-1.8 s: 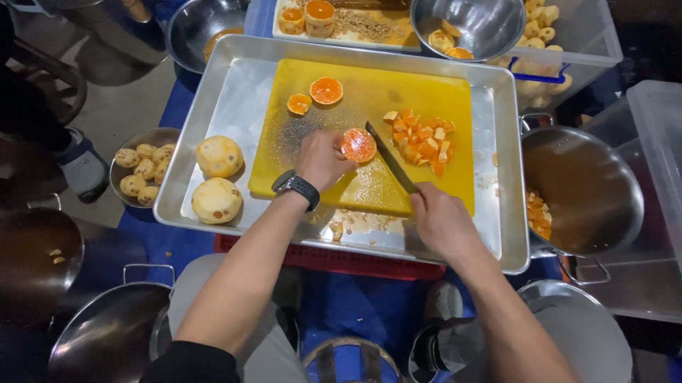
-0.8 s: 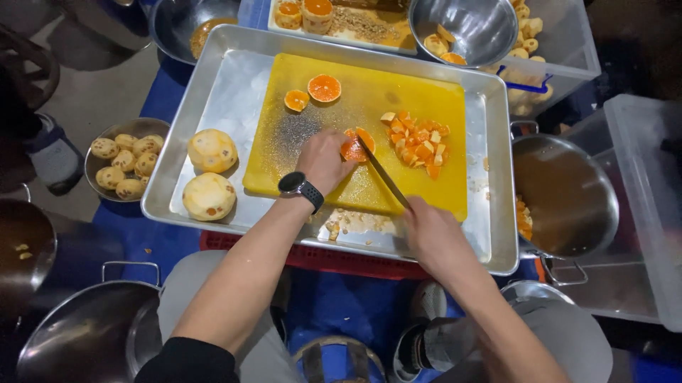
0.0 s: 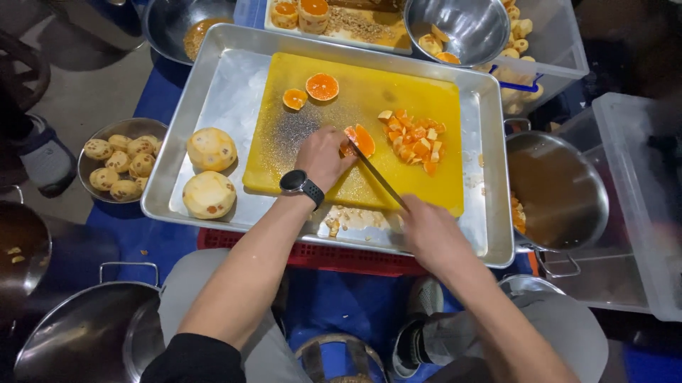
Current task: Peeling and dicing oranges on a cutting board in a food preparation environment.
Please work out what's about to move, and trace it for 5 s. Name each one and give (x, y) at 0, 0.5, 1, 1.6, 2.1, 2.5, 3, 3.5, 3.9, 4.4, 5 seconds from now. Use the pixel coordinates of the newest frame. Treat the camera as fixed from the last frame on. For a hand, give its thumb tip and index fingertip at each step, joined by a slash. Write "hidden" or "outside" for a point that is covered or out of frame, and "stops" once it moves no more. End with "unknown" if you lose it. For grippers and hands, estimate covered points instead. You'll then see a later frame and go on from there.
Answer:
kitchen knife with red handle: (392, 193) (436, 217) (398, 178) (382, 167) (403, 191) (375, 169) (405, 174) (397, 183) (410, 173) (410, 194) (409, 221)
round orange slice: (322, 87) (322, 87) (322, 87) (322, 87) (322, 87) (322, 87) (322, 87) (322, 87) (332, 90) (333, 149) (332, 159)
left hand: (353, 161)/(345, 147) (341, 154)/(363, 142) (365, 166)/(356, 147) (373, 164)/(359, 152) (369, 167)/(357, 153) (360, 167)/(354, 155) (355, 160)/(352, 158) (334, 123)/(337, 113) (329, 109)/(328, 76) (331, 150)/(327, 138) (326, 155)/(325, 141)
right hand: (403, 213)/(399, 214) (448, 238)/(444, 233) (408, 198)/(404, 194) (390, 185)/(389, 185) (414, 212)/(410, 210) (388, 190)/(384, 186) (416, 195)/(412, 191) (408, 199)/(403, 195) (417, 193)/(413, 189) (429, 207)/(419, 199) (436, 240)/(425, 226)

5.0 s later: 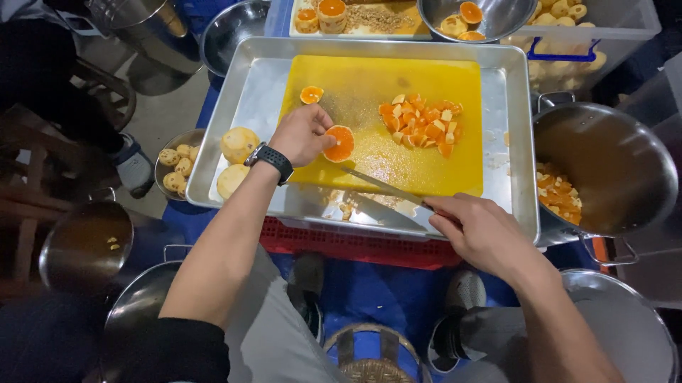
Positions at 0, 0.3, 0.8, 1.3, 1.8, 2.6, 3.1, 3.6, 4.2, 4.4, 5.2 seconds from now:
kitchen knife with red handle: (407, 197) (413, 176) (383, 171) (388, 177) (358, 161) (411, 172) (394, 153) (381, 154) (390, 171) (372, 154) (407, 161)
round orange slice: (338, 144) (343, 141) (343, 140) (345, 141) (347, 141) (362, 131) (364, 132) (367, 131) (367, 129) (366, 130) (372, 127)
left hand: (332, 140)/(331, 128) (338, 140)/(331, 131) (346, 157)/(342, 144) (344, 159)/(341, 146) (343, 158)/(341, 149) (366, 150)/(354, 144) (365, 150)/(354, 129) (366, 146)/(363, 131) (363, 146)/(358, 134) (362, 147)/(358, 137) (346, 111)/(345, 105)
right hand: (433, 213)/(426, 201) (425, 194)/(424, 184) (392, 184)/(394, 179) (397, 192)/(400, 194) (366, 179)/(371, 177) (418, 192)/(422, 189) (401, 172)/(404, 173) (387, 169)/(391, 172) (398, 190)/(400, 194) (379, 172)/(382, 178) (412, 181)/(416, 180)

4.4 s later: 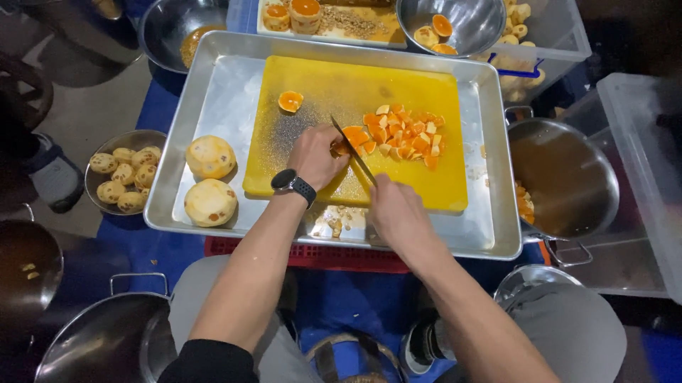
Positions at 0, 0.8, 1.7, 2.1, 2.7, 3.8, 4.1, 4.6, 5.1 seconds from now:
kitchen knife with red handle: (364, 168) (405, 178) (387, 203) (384, 210) (388, 229) (398, 229) (384, 194) (356, 173) (405, 200)
small orange end slice: (290, 101) (290, 101) (329, 155) (321, 153) (306, 142) (326, 154) (328, 151) stops
left hand: (346, 158)/(341, 147) (329, 120)/(328, 113) (319, 156)/(331, 145) (312, 150)/(320, 138) (302, 144)/(303, 135) (315, 167)/(320, 156) (328, 166)/(329, 157) (329, 163)/(330, 156) (320, 166)/(334, 141)
right hand: (374, 188)/(374, 193) (413, 199)/(412, 196) (403, 221)/(397, 215) (408, 227)/(401, 220) (410, 241)/(404, 232) (417, 231)/(416, 239) (398, 212)/(398, 212) (368, 189)/(371, 194) (421, 216)/(418, 222)

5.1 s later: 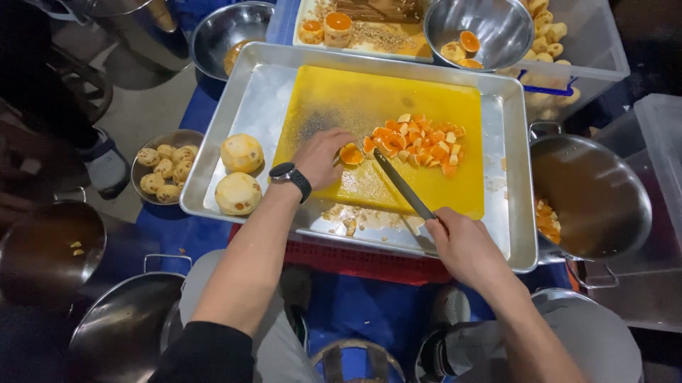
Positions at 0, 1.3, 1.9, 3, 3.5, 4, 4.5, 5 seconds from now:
kitchen knife with red handle: (417, 203) (448, 170) (449, 177) (581, 184) (596, 249) (519, 183) (473, 183) (453, 198)
small orange end slice: (351, 154) (368, 160) hidden hidden hidden hidden hidden hidden
pile of diced orange: (417, 143) (417, 143) (432, 131) (562, 113) (536, 215) stops
small handful of diced orange: hidden hidden hidden (419, 148) (419, 148) (416, 161) (427, 145) (440, 134)
left hand: (339, 167)/(354, 145) (357, 153)/(352, 144) (451, 134)/(426, 117) (584, 112)/(577, 102) (577, 165)/(566, 156) (437, 113)/(432, 112) (437, 147)/(427, 139) (440, 132)/(436, 129)
right hand: (431, 219)/(429, 226) (457, 198)/(459, 194) (448, 191)/(443, 191) (581, 194)/(563, 187) (588, 244)/(589, 241) (524, 205)/(522, 197) (483, 196)/(473, 193) (458, 202)/(446, 201)

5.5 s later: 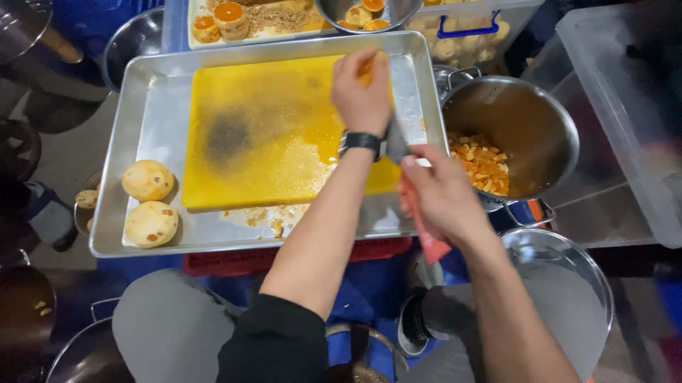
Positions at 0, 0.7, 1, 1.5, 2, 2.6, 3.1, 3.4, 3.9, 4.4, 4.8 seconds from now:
kitchen knife with red handle: (399, 151) (534, 176) (446, 174) (406, 187) (535, 165) (389, 129) (388, 132) (389, 136) (392, 136) (391, 140) (391, 145)
left hand: (379, 60)/(378, 53) (483, 110)/(483, 101) (351, 144)/(345, 126) (367, 133)/(365, 124) (469, 115)/(474, 112) (375, 7)/outside outside (364, 33)/(370, 5) (364, 10)/outside (381, 31)/(383, 13) (381, 27)/(370, 12)
right hand: (408, 161)/(399, 156) (537, 187)/(538, 185) (467, 184)/(459, 176) (422, 198)/(412, 195) (544, 185)/(534, 176) (406, 150)/(399, 143) (408, 150)/(400, 143) (406, 156)/(399, 146) (408, 154)/(400, 148) (407, 163)/(401, 152) (406, 168)/(400, 162)

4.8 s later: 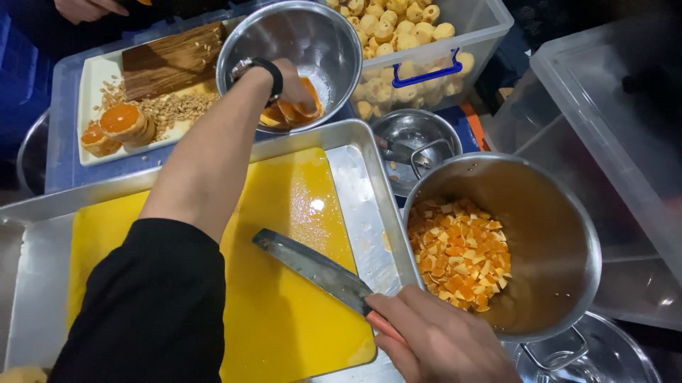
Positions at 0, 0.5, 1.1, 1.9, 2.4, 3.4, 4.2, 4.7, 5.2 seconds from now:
kitchen knife with red handle: (347, 289) (346, 293) (351, 290) (300, 308) (283, 341) (264, 354) outside (264, 369) outside
stack of orange slices: (292, 106) (277, 110) (321, 101) (145, 243) (164, 237) stops
thin orange slice: hidden hidden hidden hidden (176, 297) (258, 255) (259, 256) (260, 252) (261, 266)
left hand: (314, 112)/(299, 91) (311, 114)/(292, 98) (326, 113)/(333, 90) (155, 249)/(157, 214) (175, 298)/(161, 276) (264, 274)/(264, 259) (262, 274)/(256, 260) (258, 274)/(252, 261) (252, 281)/(263, 255)
right hand: (373, 332)/(365, 310) (374, 337)/(365, 312) (372, 333)/(365, 314) (327, 355)/(328, 312) outside/(310, 348) outside/(289, 371) outside outside outside

